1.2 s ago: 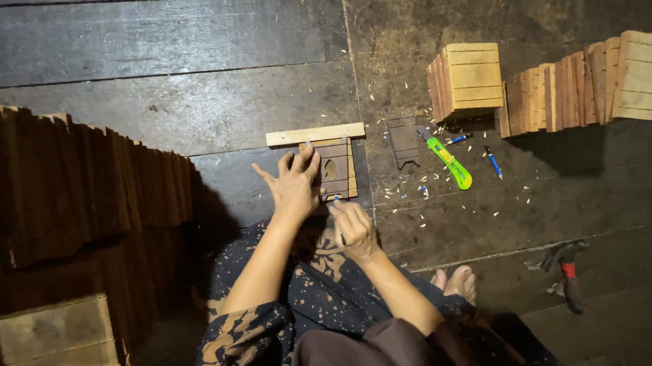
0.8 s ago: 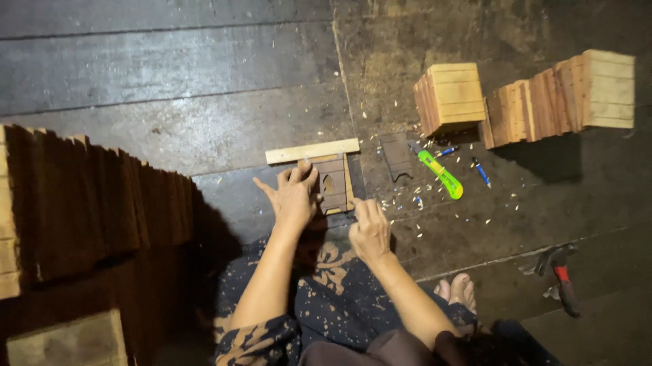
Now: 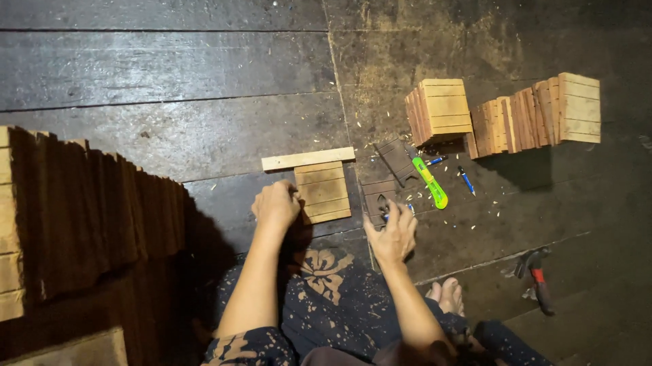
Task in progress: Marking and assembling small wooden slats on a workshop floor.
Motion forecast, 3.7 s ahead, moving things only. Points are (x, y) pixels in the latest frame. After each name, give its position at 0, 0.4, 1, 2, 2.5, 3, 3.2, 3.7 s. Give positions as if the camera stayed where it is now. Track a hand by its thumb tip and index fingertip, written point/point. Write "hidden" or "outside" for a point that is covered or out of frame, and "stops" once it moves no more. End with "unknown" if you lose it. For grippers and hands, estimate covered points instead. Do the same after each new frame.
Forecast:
grooved wooden panel: (323, 191) (320, 192) (318, 219) hidden hidden hidden hidden hidden
blue pen: (410, 208) (348, 206) (387, 234) (464, 149) (490, 119) (464, 123) (442, 117) (409, 105)
short stack of wooden panels: (439, 111) (439, 111) (439, 111) (439, 111) (439, 111) (429, 110) (407, 105) (397, 96)
left hand: (296, 194)/(295, 192) (302, 198)/(296, 190) (306, 193)/(300, 176) (319, 199)/(312, 180) (316, 196)/(311, 176) (320, 192)/(315, 173) (322, 192)/(315, 172) (318, 193)/(309, 172)
right hand: (363, 219)/(387, 203) (332, 213)/(347, 201) (350, 240)/(348, 216) (438, 285)/(451, 284) (474, 109)/(486, 116) (451, 109)/(463, 124) (428, 106)/(425, 118) (378, 111)/(417, 95)

